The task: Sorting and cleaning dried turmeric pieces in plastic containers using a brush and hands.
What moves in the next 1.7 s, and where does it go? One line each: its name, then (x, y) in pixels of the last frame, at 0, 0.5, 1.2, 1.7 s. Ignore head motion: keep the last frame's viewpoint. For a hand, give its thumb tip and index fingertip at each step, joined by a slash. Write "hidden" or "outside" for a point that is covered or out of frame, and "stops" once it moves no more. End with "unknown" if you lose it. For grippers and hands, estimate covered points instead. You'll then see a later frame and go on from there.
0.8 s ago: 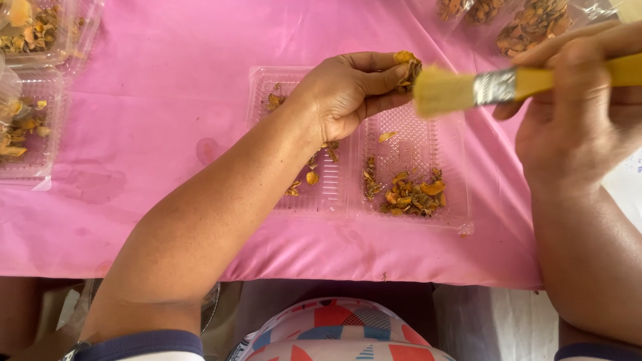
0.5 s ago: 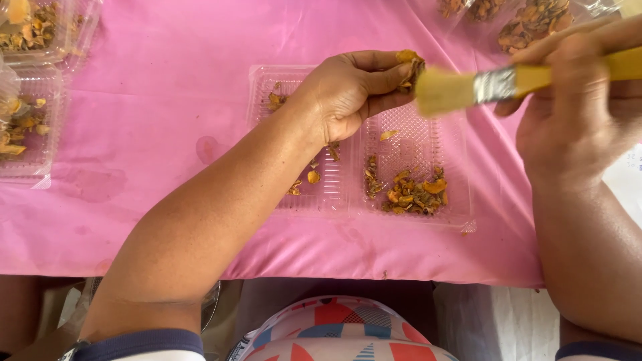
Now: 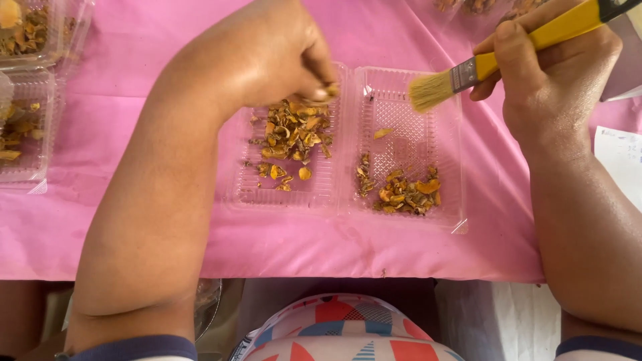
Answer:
yellow-handled paintbrush: (522, 46) (513, 52) (480, 65) (479, 63)
left hand: (322, 101)/(336, 94) (277, 99)/(291, 102) (366, 173)/(374, 187) (366, 195)/(381, 204)
right hand: (504, 24)/(501, 45) (500, 23)/(483, 52) (455, 50)/(458, 71) (456, 51)/(464, 68)

